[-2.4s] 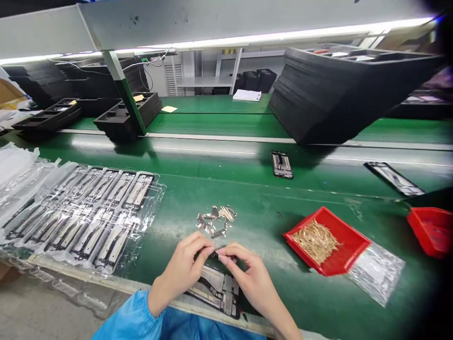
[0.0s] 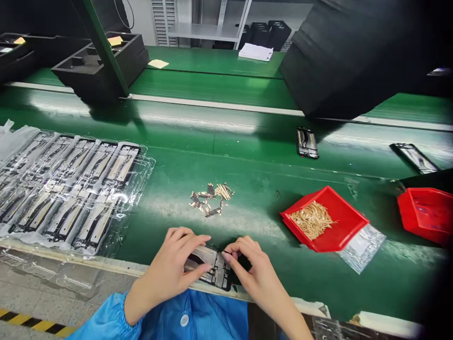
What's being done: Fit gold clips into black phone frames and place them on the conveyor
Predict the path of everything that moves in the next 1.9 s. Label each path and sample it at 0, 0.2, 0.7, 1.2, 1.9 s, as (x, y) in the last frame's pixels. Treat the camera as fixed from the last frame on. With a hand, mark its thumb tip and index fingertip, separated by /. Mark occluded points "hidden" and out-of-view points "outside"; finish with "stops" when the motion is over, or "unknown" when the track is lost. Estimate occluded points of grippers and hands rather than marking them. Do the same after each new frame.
black phone frame: (204, 265) (203, 266) (204, 265) (211, 270) (217, 269)
left hand: (210, 268)/(211, 238) (199, 285)/(206, 242) (196, 285)/(206, 245) (203, 285)/(205, 258) (208, 287)/(213, 241)
right hand: (225, 253)/(226, 260) (220, 255)/(222, 262) (222, 255)/(222, 259) (224, 263)/(220, 257) (234, 251)/(229, 257)

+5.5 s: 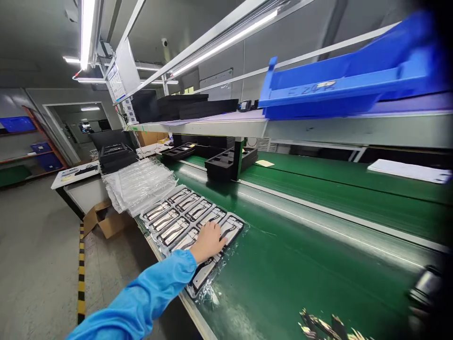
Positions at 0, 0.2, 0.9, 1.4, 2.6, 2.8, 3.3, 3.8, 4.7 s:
black phone frame: (229, 230) (229, 230) (220, 225) (260, 291) outside stops
small gold and black clip: hidden hidden hidden hidden (341, 339) (336, 336) (342, 336) (324, 310) outside
left hand: (224, 239)/(219, 231) (230, 237)/(221, 230) (222, 233)/(212, 219) (246, 273)/(242, 267) (333, 327)/(328, 336) (327, 324)/(325, 332) (341, 339)/outside (323, 310)/(334, 316) outside

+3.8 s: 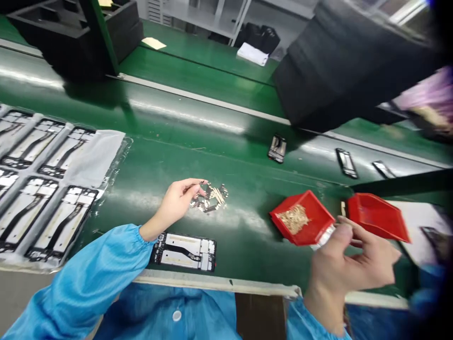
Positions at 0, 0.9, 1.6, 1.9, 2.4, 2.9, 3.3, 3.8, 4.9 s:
black phone frame: (185, 252) (185, 252) (185, 252) (188, 254) (189, 252) (192, 253) (211, 207) (211, 201) (218, 236)
small gold and black clip: (202, 184) (235, 263) (213, 258) (203, 241) (203, 241) hidden hidden hidden hidden
left hand: (202, 185)/(208, 183) (231, 272)/(236, 274) (214, 265)/(210, 242) (183, 271)/(187, 233) (187, 269)/(187, 235) (187, 271)/(190, 243) (202, 226)/(205, 186) (204, 217)/(204, 176) (189, 228)/(205, 235)
right hand: (330, 223)/(330, 215) (260, 261)/(258, 259) (220, 254)/(216, 256) (206, 242)/(207, 247) (208, 242)/(207, 246) (208, 246)/(208, 234) (221, 201)/(218, 201) (220, 191)/(215, 191) (221, 236)/(221, 236)

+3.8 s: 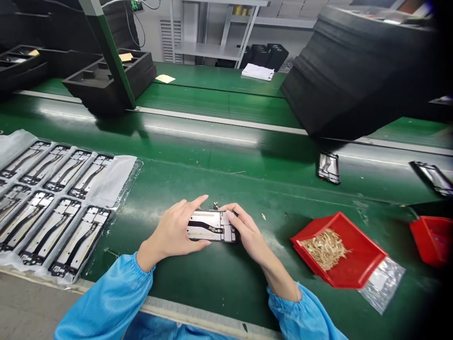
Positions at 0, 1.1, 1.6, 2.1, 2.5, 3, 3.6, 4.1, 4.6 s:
black phone frame: (211, 226) (211, 266) (225, 169) (283, 143) stops
black phone frame: (81, 242) (81, 242) (81, 242) (81, 242) (91, 239) (200, 278) stops
small gold and black clip: hidden hidden hidden hidden hidden hidden (222, 214) (207, 199) (218, 222)
left hand: (208, 241)/(206, 196) (190, 253)/(206, 264) (143, 239)/(144, 223) (93, 240)/(70, 237) (76, 246)/(81, 236) (207, 227)/(207, 229) (221, 214)/(220, 218) (212, 200)/(207, 204) (219, 227)/(218, 228)
right hand: (224, 212)/(220, 212) (226, 265)/(225, 266) (232, 177)/(231, 178) (230, 183)/(231, 179) (220, 221)/(220, 224) (222, 225)/(222, 229) (224, 218)/(221, 221) (226, 214)/(229, 221) (224, 224)/(223, 228)

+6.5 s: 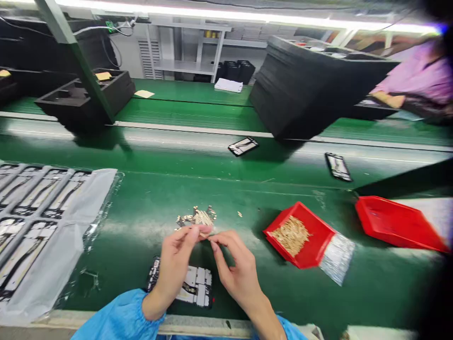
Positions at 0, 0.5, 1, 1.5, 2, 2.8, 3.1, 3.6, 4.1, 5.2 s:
black phone frame: (181, 282) (181, 282) (181, 282) (181, 282) (182, 284) (186, 284) (193, 292) (197, 295) (195, 299) (197, 215)
small gold and black clip: (205, 235) (220, 274) (217, 284) (205, 289) (198, 268) hidden hidden hidden hidden hidden
left hand: (196, 228)/(204, 229) (225, 282)/(222, 291) (218, 289)/(217, 301) (211, 299)/(202, 301) (177, 307)/(180, 258) (178, 305)/(182, 269) (180, 305)/(176, 282) (184, 312)/(186, 271) (186, 319)/(188, 267) (148, 272)/(144, 252)
right hand: (218, 245)/(212, 244) (252, 280)/(241, 270) (262, 269)/(256, 264) (218, 288)/(208, 285) (202, 268)/(204, 278) (202, 272)/(199, 261) (203, 277)/(202, 279) (209, 273)/(208, 280) (212, 278)/(207, 279) (206, 217)/(209, 222)

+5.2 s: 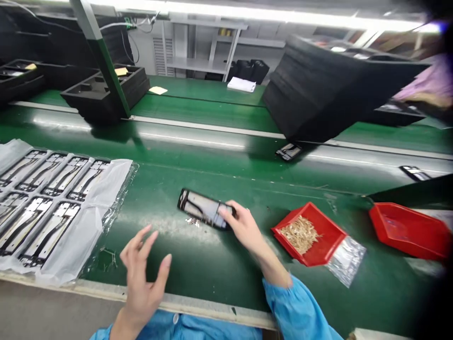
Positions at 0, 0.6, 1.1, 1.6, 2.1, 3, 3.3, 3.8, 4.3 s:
black phone frame: (205, 210) (221, 156) stops
black phone frame: (50, 233) (50, 233) (58, 227) (65, 232) (193, 269) stops
small gold and black clip: hidden hidden hidden hidden (202, 213) (200, 210) (203, 216) (197, 233) (226, 264)
left hand: (163, 255)/(161, 235) (64, 232)/(53, 224) (65, 224)/(37, 230) (58, 230)/(48, 225) (198, 215)/(197, 215) (196, 205)/(193, 212) (205, 222)/(212, 209) (201, 236)/(200, 237) (232, 271)/(226, 289)
right hand: (218, 209)/(221, 214) (217, 182)/(219, 177) (212, 194)/(211, 193) (197, 216)/(198, 219) (202, 215)/(205, 220) (205, 215)/(204, 220) (207, 217)/(205, 222) (329, 252)/(325, 246) (237, 272)/(231, 266)

